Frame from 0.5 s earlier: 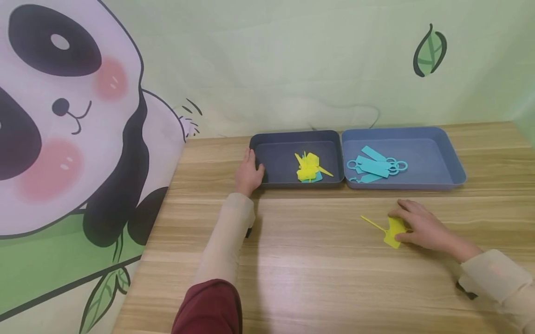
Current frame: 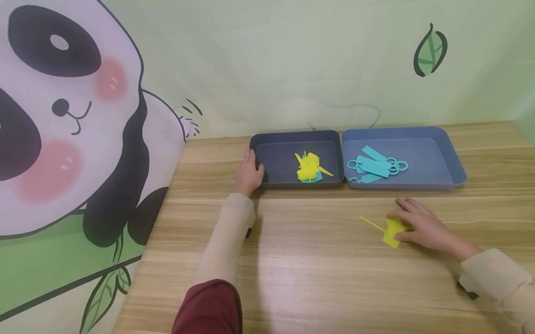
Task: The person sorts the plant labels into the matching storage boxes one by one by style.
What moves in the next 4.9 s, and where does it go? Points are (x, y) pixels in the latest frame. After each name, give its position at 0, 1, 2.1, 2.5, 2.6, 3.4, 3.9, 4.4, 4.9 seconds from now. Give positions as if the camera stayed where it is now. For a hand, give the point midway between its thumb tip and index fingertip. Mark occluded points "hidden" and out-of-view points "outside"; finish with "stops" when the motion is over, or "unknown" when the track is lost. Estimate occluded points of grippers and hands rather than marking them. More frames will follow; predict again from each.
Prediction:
yellow T-shaped plant label: (397, 225) (397, 224) (399, 224) (387, 213) (382, 210) (349, 184) (338, 169) (333, 161) (322, 157)
right hand: (378, 222) (380, 224) (382, 211) (375, 198) (371, 196) (345, 175) (336, 163) (331, 159) (321, 158)

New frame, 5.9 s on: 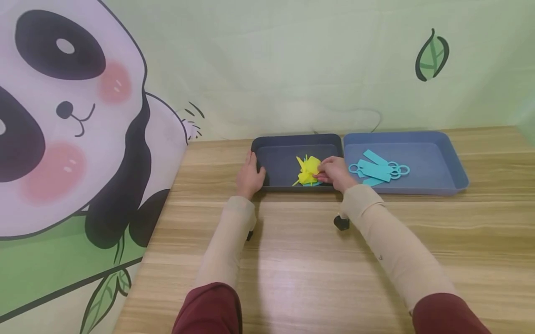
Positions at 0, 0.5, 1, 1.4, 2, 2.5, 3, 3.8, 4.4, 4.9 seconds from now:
right hand: (311, 166) (311, 167) (314, 165) (315, 163) (329, 170) (349, 190) (356, 207) (372, 225) (375, 228) (378, 229)

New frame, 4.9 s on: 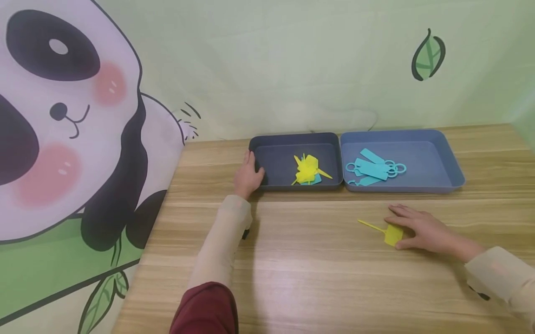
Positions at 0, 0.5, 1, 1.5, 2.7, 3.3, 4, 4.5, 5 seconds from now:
right hand: (375, 228) (377, 230) (379, 232) (367, 222) (366, 225) (364, 226) (366, 222) (374, 211) (380, 208)

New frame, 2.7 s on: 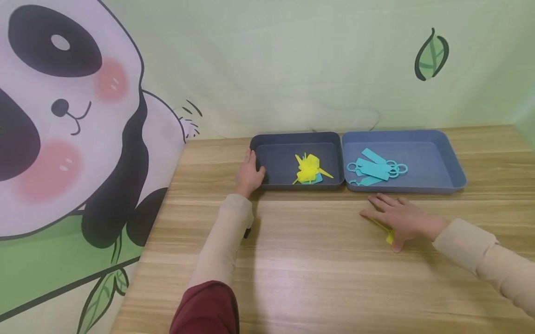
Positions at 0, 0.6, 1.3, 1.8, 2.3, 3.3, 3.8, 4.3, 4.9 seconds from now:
yellow T-shaped plant label: (390, 237) (388, 237) (388, 233) (392, 232) (392, 231) (378, 215) (365, 201) (344, 184) (319, 174)
right hand: (366, 225) (365, 226) (367, 222) (375, 211) (381, 209) (382, 209) (373, 198) (354, 183) (331, 173)

